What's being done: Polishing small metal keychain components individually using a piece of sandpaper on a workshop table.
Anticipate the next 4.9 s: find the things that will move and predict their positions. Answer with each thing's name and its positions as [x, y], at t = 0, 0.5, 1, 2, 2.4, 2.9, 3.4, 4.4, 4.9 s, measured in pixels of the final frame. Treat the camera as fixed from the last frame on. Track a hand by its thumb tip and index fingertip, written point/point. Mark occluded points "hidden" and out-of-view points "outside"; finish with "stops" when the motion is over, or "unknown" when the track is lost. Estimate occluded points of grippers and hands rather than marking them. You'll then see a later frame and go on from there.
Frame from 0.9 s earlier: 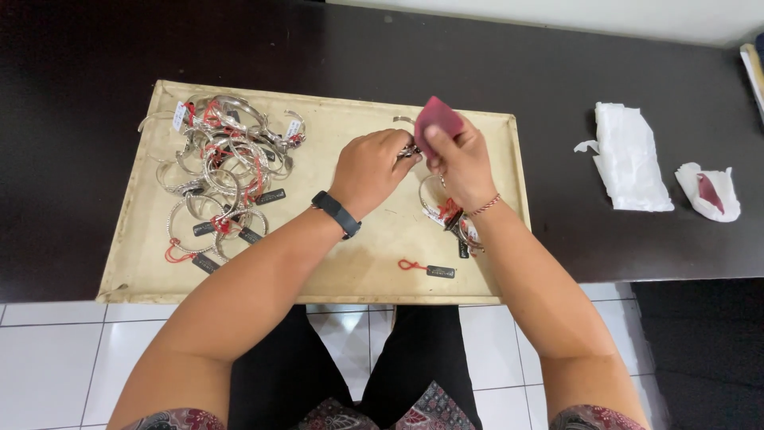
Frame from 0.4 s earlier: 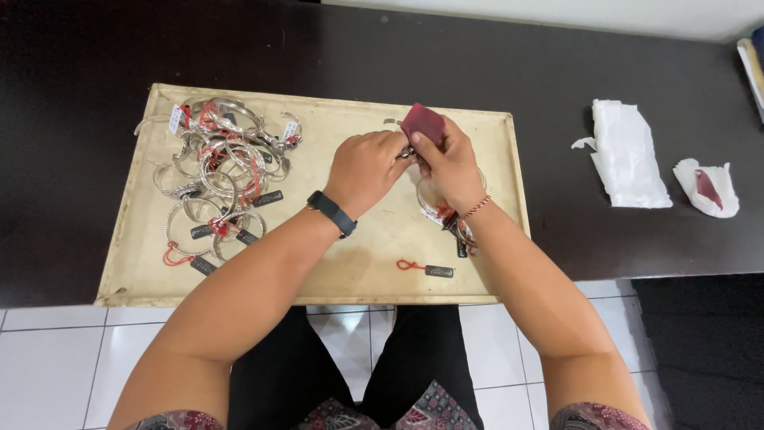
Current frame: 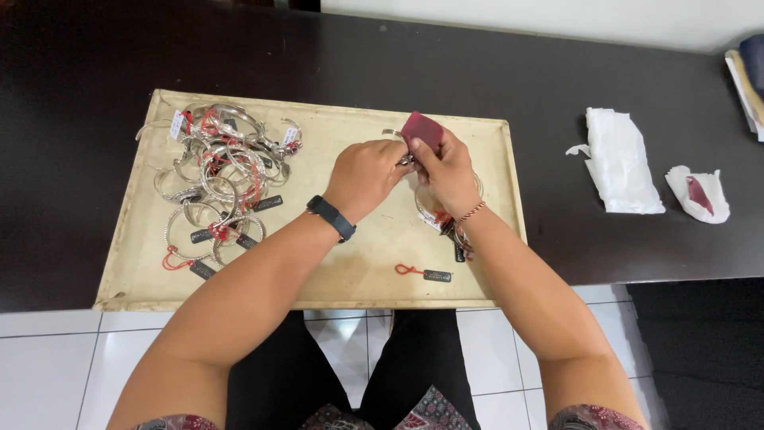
maroon sandpaper piece: [421, 131] [424, 137] [424, 134] [426, 136] [426, 138] [425, 136] [426, 136] [425, 140] [433, 142]
ornate curved silver metal piece: [403, 159] [405, 157] [403, 156] [408, 158] [408, 160] [405, 157] [400, 153] [420, 169] [411, 156]
left hand: [406, 165]/[399, 162] [403, 164]/[398, 158] [401, 163]/[397, 156] [406, 166]/[402, 159] [408, 167]/[403, 162] [403, 164]/[400, 157] [403, 158]/[397, 157] [414, 154]/[413, 167] [406, 142]/[410, 146]

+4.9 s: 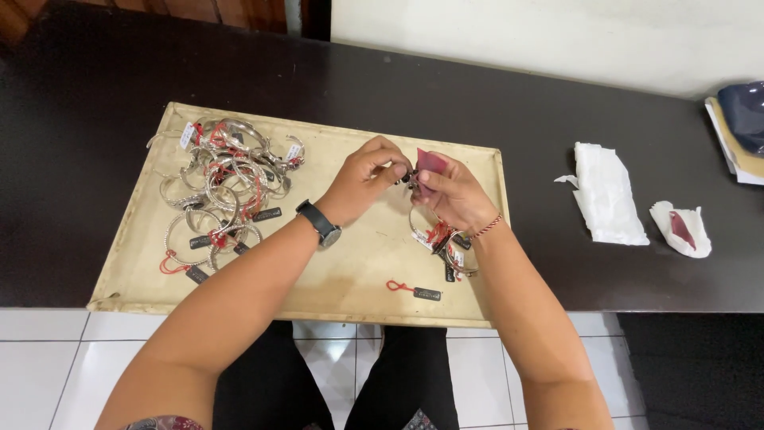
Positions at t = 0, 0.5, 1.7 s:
maroon sandpaper piece: [431, 166] [415, 174] [412, 171]
ornate curved silver metal piece: [409, 178] [402, 159] [403, 162]
left hand: [405, 165]/[409, 168] [399, 165]/[407, 149] [399, 167]/[406, 154]
right hand: [417, 176]/[421, 170] [402, 176]/[411, 171] [400, 171]/[409, 173]

